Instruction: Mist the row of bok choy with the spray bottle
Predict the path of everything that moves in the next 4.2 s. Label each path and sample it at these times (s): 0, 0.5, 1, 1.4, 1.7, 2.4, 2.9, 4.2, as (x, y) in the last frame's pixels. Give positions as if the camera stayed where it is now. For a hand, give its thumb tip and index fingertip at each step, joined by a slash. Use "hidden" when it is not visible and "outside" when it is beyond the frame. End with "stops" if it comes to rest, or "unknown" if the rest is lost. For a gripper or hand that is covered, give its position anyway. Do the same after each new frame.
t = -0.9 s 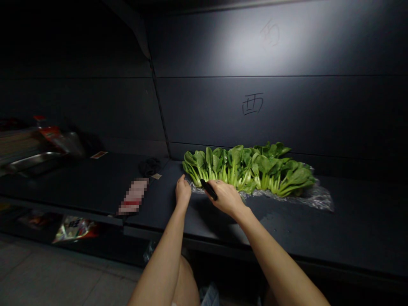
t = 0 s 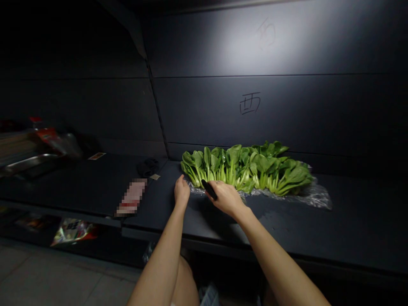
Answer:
clear spray bottle with black nozzle: (217, 199) (222, 196) (231, 193) (234, 193) (236, 193) (237, 193) (247, 190) (263, 193)
left hand: (183, 180)/(184, 174) (191, 179)/(191, 175) (198, 183)/(198, 172) (201, 180)/(195, 172) (206, 180)/(197, 170) unknown
right hand: (208, 192)/(209, 187) (213, 188)/(214, 185) (223, 184)/(224, 183) (225, 184)/(227, 182) (228, 183)/(229, 181) (228, 182)/(228, 180) (238, 178)/(239, 176) (254, 178)/(254, 176)

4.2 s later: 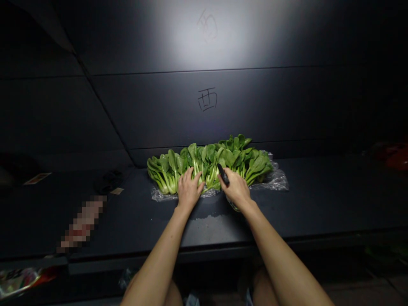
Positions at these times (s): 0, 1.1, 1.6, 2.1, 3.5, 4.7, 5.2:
clear spray bottle with black nozzle: (229, 188) (233, 187) (242, 186) (240, 187) (237, 187) (230, 187) (222, 190)
loose bok choy leaf: hidden hidden (217, 182) (217, 183) (219, 200) (212, 207) (197, 211)
left hand: (202, 182)/(201, 172) (203, 185)/(199, 171) (202, 186)/(198, 172) (204, 188)/(204, 184) (201, 197)/(208, 195) (204, 208)/(199, 210) (183, 189)/(182, 187)
right hand: (220, 175)/(221, 173) (223, 172)/(226, 173) (233, 172)/(235, 172) (231, 173)/(233, 172) (227, 174)/(229, 173) (219, 175)/(220, 173) (211, 181)/(212, 180)

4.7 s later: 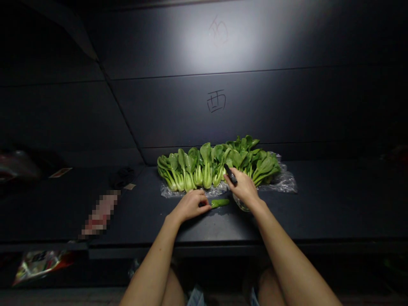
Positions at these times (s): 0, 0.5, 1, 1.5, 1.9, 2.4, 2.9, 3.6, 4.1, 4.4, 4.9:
clear spray bottle with black nozzle: (237, 187) (229, 189) (227, 190) (224, 191) (224, 190) (220, 191) (216, 192) (209, 193) (202, 195) (197, 197) (192, 200)
loose bok choy leaf: (220, 203) (207, 206) (207, 206) (207, 206) (207, 206) (207, 206) (207, 206) (207, 206) hidden hidden hidden
left hand: (210, 206)/(206, 208) (190, 187)/(190, 185) (189, 190)/(188, 178) (190, 187)/(187, 177) (185, 184)/(183, 175) (184, 184)/(181, 176) (185, 184)/(184, 175) (180, 183)/(175, 176) (178, 185)/(174, 177) (173, 184)/(171, 176) (172, 185)/(170, 176)
right hand: (226, 175)/(227, 173) (218, 180)/(219, 179) (214, 181)/(215, 178) (211, 183)/(211, 179) (208, 179)/(210, 178) (205, 181)/(206, 180) (201, 183)/(202, 179) (194, 185)/(196, 183) (188, 186)/(190, 184) (183, 190)/(184, 185) (178, 193)/(180, 189)

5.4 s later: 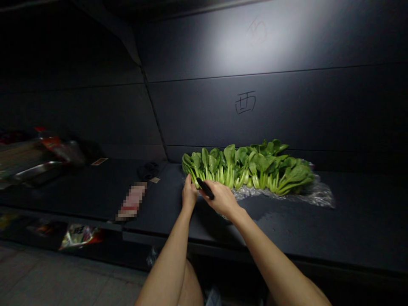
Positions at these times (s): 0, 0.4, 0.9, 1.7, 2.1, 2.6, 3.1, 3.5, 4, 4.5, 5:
clear spray bottle with black nozzle: (214, 200) (213, 200) (220, 196) (222, 194) (221, 195) (222, 196) (223, 195) (218, 199) (217, 196) (219, 194) (221, 195)
head of bok choy: (189, 169) (190, 169) (189, 170) (195, 168) (195, 167) (195, 168) (196, 168) (197, 168) (199, 167) (197, 168) (195, 167)
right hand: (202, 191)/(202, 187) (201, 191)/(201, 187) (206, 185)/(206, 180) (208, 183)/(208, 181) (206, 185)/(207, 180) (207, 186)/(207, 182) (207, 185)/(208, 182) (202, 191)/(202, 186) (202, 187)/(203, 183) (205, 184)/(206, 180) (207, 184)/(208, 181)

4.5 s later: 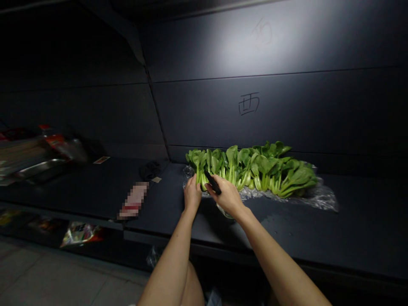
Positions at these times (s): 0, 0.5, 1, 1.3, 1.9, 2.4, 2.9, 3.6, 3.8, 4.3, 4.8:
clear spray bottle with black nozzle: (221, 195) (223, 196) (228, 196) (230, 196) (235, 194) (239, 193) (245, 194) (254, 194) (257, 193) (262, 194) (265, 194)
left hand: (197, 184)/(197, 173) (197, 183)/(195, 173) (197, 181)/(190, 172) (198, 180)/(191, 171) (201, 180)/(194, 168) (202, 180)/(195, 169) (203, 180)/(196, 170) (205, 181)/(199, 170) (206, 181)/(202, 170) (209, 182)/(205, 171) (210, 182)/(206, 171)
right hand: (206, 185)/(208, 181) (209, 185)/(210, 182) (214, 185)/(215, 184) (215, 185)/(216, 182) (221, 181)/(222, 180) (227, 180)/(227, 179) (233, 181)/(234, 181) (242, 179)/(243, 179) (245, 178)/(247, 178) (252, 178)/(253, 178) (253, 179)/(255, 178)

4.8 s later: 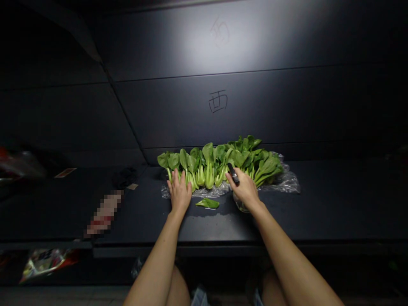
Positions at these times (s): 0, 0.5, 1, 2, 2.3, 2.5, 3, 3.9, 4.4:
clear spray bottle with black nozzle: (239, 187) (242, 187) (244, 186) (246, 187) (250, 187) (249, 186) (253, 186) (258, 190) (261, 191)
left hand: (189, 182)/(184, 172) (190, 182)/(187, 172) (194, 183)/(193, 172) (199, 185)/(196, 174) (200, 185)/(199, 174) (202, 186)/(201, 174) (208, 186)/(208, 174) (211, 187)/(212, 175) (212, 188)/(214, 176)
right hand: (227, 174)/(230, 173) (231, 172)/(233, 172) (233, 172)/(234, 173) (234, 173)/(237, 173) (238, 172)/(240, 174) (238, 172)/(240, 172) (242, 171)/(243, 173) (248, 174)/(249, 176) (250, 175)/(251, 176)

